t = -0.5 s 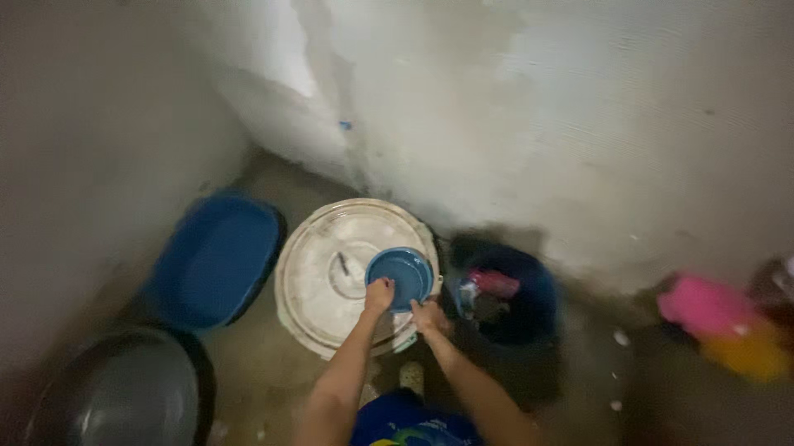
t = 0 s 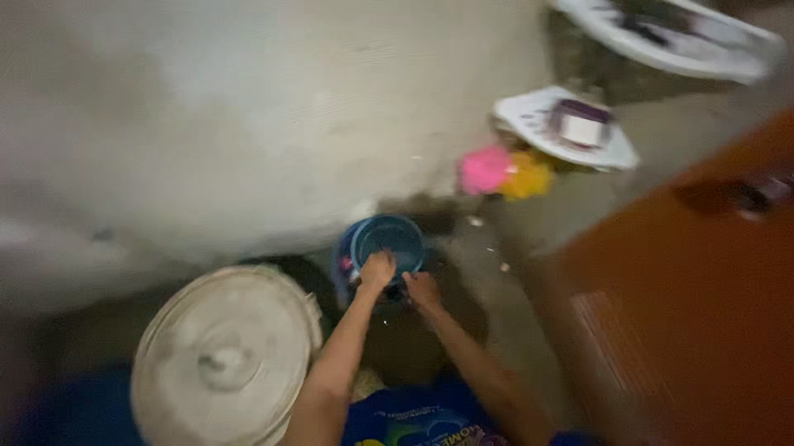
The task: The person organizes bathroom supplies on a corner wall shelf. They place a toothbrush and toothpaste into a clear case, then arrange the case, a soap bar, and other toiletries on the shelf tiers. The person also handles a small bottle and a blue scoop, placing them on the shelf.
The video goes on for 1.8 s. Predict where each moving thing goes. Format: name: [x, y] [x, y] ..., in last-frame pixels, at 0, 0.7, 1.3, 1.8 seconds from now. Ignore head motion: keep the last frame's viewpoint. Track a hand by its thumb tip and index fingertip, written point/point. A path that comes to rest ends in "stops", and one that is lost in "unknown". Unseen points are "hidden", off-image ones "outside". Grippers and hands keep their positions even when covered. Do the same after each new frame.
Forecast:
blue plastic water scoop: [388, 248] [585, 235] [580, 196] [587, 212]
left hand: [393, 252]/[390, 255] [565, 210]/[557, 209] [571, 166]/[563, 158] [560, 186]/[548, 176]
right hand: [404, 275]/[405, 288] [568, 261]/[572, 264] [569, 215]/[570, 220] [574, 227]/[573, 232]

